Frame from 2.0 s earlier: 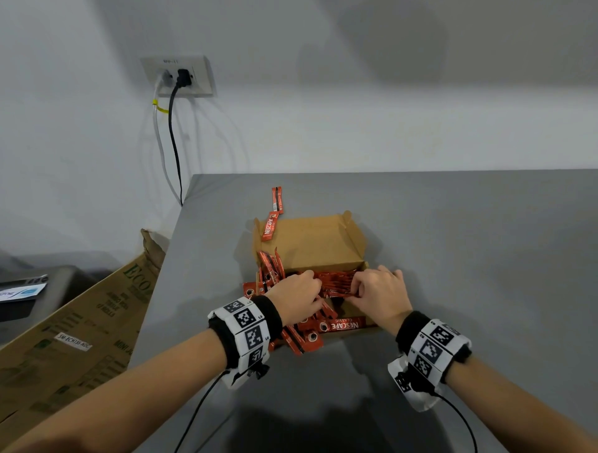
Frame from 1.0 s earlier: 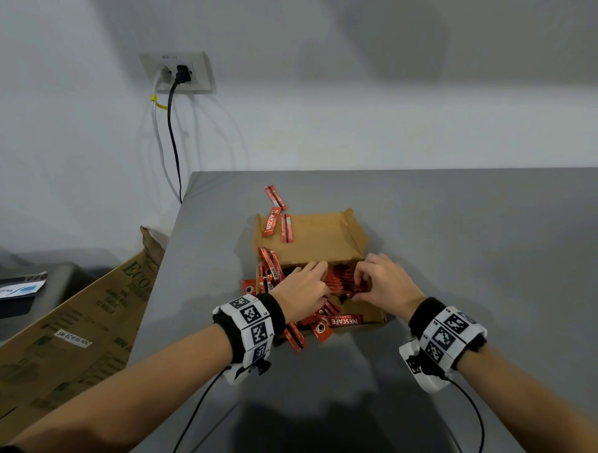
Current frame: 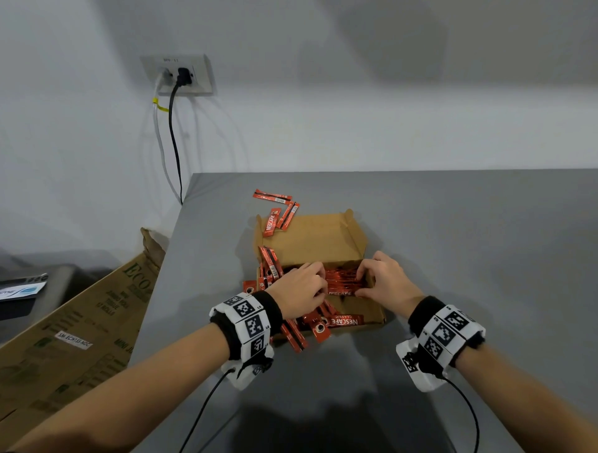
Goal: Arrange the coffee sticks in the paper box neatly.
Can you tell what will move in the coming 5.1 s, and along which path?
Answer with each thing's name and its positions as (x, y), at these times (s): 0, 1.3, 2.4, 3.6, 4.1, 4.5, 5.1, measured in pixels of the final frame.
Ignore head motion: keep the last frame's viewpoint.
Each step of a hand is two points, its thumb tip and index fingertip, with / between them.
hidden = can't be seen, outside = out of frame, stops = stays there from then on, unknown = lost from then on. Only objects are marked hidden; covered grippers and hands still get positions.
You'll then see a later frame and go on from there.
red Nescafe coffee stick: (272, 222) hidden (325, 267) (367, 242) (362, 273) (353, 283) (342, 292)
red Nescafe coffee stick: (289, 216) (292, 202) (296, 260) (326, 278) (334, 284) (330, 285) (325, 284)
left hand: (327, 290)/(325, 292) (290, 226)/(288, 222) (301, 267)/(312, 240) (328, 281)/(325, 280) (334, 298)/(323, 286) (328, 300)/(322, 287) (331, 306)/(320, 287)
right hand: (354, 293)/(359, 280) (345, 305)/(350, 294) (337, 272)/(327, 255) (366, 245)/(370, 243) (366, 277)/(363, 274) (345, 285)/(354, 296) (339, 294)/(342, 287)

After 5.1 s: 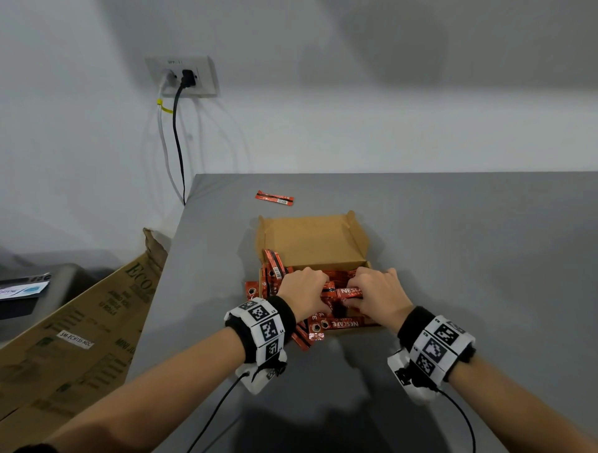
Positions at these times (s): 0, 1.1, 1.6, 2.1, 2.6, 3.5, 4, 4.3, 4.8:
red Nescafe coffee stick: (344, 293) (354, 295) (356, 289) (359, 263) hidden hidden hidden hidden hidden
red Nescafe coffee stick: (342, 323) (342, 323) (342, 323) (342, 323) (342, 323) (345, 317) (358, 285) (345, 298) (341, 298)
left hand: (333, 308)/(322, 289) (329, 290)/(314, 284) (330, 286)/(331, 270) (334, 284)/(326, 282) (327, 283)/(320, 287) (329, 282)/(325, 283) (331, 284)/(328, 280) (333, 284)/(328, 280) (330, 284)/(324, 284)
right hand: (341, 295)/(344, 288) (363, 289)/(359, 292) (362, 289)/(360, 288) (369, 265)/(357, 262) (354, 283)/(347, 286) (341, 305)/(341, 296) (359, 286)/(359, 276) (346, 297)/(346, 293) (344, 301)/(353, 299)

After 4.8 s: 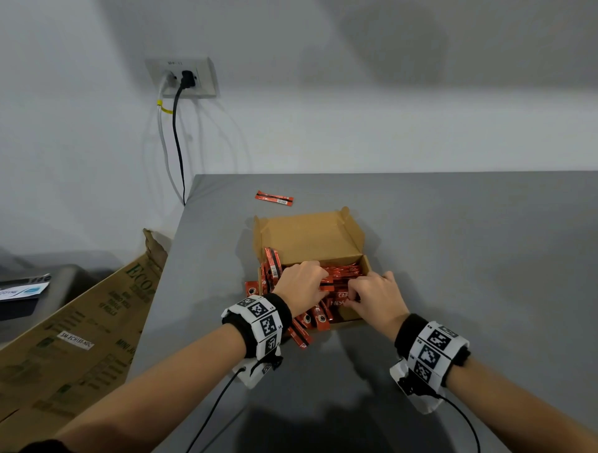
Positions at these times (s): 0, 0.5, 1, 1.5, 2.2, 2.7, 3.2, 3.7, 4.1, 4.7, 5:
red Nescafe coffee stick: hidden hidden hidden hidden hidden hidden hidden (317, 256) (333, 259) (323, 279) (337, 273)
stack of red coffee sticks: (341, 276) (339, 279) (342, 281) (342, 282) (344, 281) (343, 282) (343, 285) (340, 289) stops
left hand: (330, 283)/(323, 283) (332, 284)/(335, 280) (330, 288)/(336, 283) (325, 290)/(327, 289) (337, 287)/(332, 277) (317, 287)/(324, 286) (328, 288)/(322, 284) (316, 264)/(318, 264) (326, 267)/(339, 246) (330, 284)/(334, 263) (330, 293)/(331, 271)
right hand: (344, 300)/(352, 298) (350, 318)/(358, 300) (347, 307)/(353, 287) (358, 289)/(359, 287) (357, 287)/(358, 282) (359, 287)/(359, 282) (361, 284)/(358, 277) (353, 293)/(355, 279) (342, 267)/(343, 244) (339, 284)/(336, 267) (352, 278)/(351, 274)

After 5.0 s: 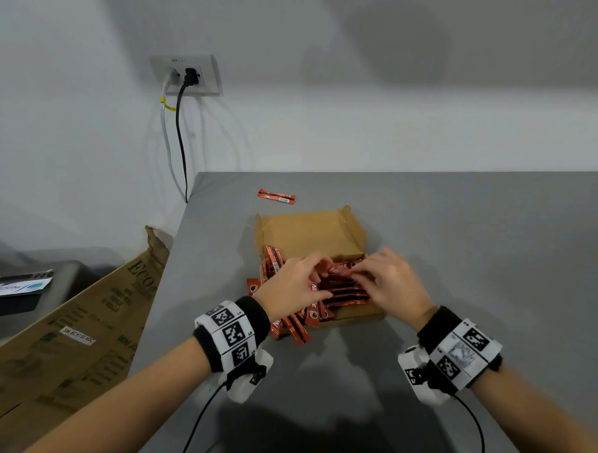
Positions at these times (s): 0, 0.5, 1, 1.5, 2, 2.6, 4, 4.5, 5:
red Nescafe coffee stick: (338, 271) (344, 305) (342, 294) hidden hidden hidden hidden hidden hidden
left hand: (331, 290)/(333, 269) (339, 299)/(330, 286) (333, 286)/(327, 283) (336, 290)/(328, 284) (335, 290)/(329, 285) (335, 291)/(328, 286) (331, 293)/(329, 291) (331, 289)/(337, 274) (328, 292)/(334, 279)
right hand: (354, 276)/(353, 272) (360, 313)/(356, 308) (359, 286)/(355, 291) (349, 288)/(350, 287) (342, 263)/(340, 260) (347, 262)/(351, 263) (359, 294)/(368, 286) (351, 274)/(347, 267) (354, 263)/(343, 268)

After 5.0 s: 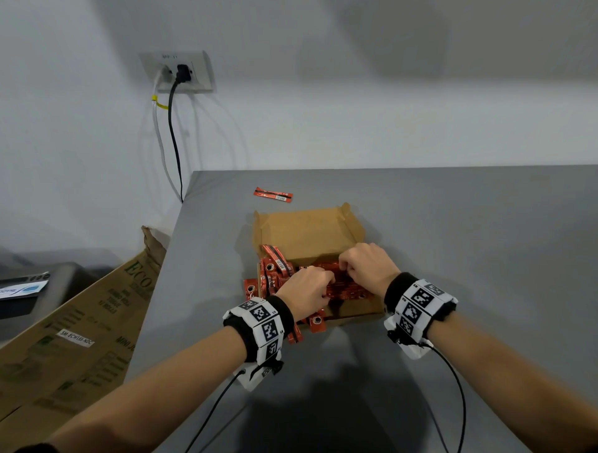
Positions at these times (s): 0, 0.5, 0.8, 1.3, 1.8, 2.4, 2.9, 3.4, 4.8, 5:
red Nescafe coffee stick: (317, 320) (317, 320) (317, 320) (317, 320) (317, 320) (317, 320) (319, 312) (320, 304) (343, 297) (343, 298)
left hand: (327, 291)/(332, 278) (326, 292)/(328, 281) (326, 291)/(329, 281) (326, 292)/(329, 283) (327, 294)/(330, 287) (306, 242)/(314, 244) (317, 292)/(336, 292) (320, 289)/(322, 293) (326, 294)/(325, 293) (324, 297)/(324, 293)
right hand: (352, 262)/(341, 267) (349, 264)/(341, 269) (340, 265)/(339, 268) (364, 295)/(370, 284) (363, 293)/(368, 286) (359, 304)/(370, 290) (354, 304)/(367, 291) (350, 298)/(361, 288) (361, 294)/(361, 289) (365, 293)/(363, 290)

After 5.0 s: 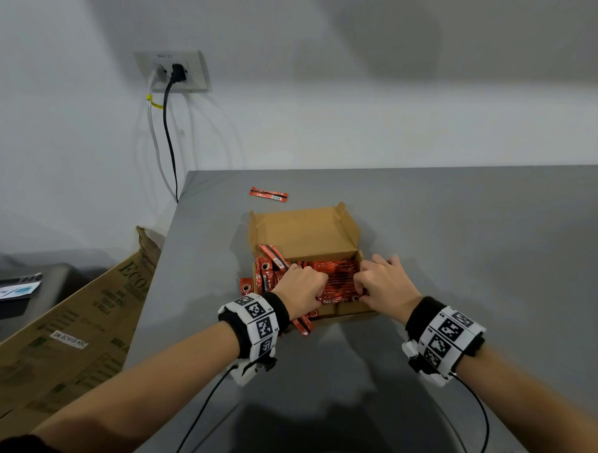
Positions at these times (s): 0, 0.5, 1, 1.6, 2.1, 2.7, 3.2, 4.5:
red Nescafe coffee stick: (275, 258) (275, 258) (264, 242) (267, 234) (274, 238) (285, 225) (311, 273) hidden
stack of red coffee sticks: (339, 278) (339, 279) (330, 280) (331, 280) (322, 276) (335, 284) stops
left hand: (319, 296)/(320, 292) (326, 297)/(323, 293) (283, 264)/(304, 267) (277, 256)/(292, 262) (257, 235)/(279, 229) (287, 223)/(288, 223) (292, 259)/(307, 267) (326, 303)/(327, 298)
right hand: (360, 292)/(357, 288) (355, 295)/(359, 289) (339, 290)/(347, 287) (341, 293)/(345, 290) (328, 281)/(328, 280) (356, 262)/(353, 259) (324, 266)/(318, 263) (355, 292)/(349, 294)

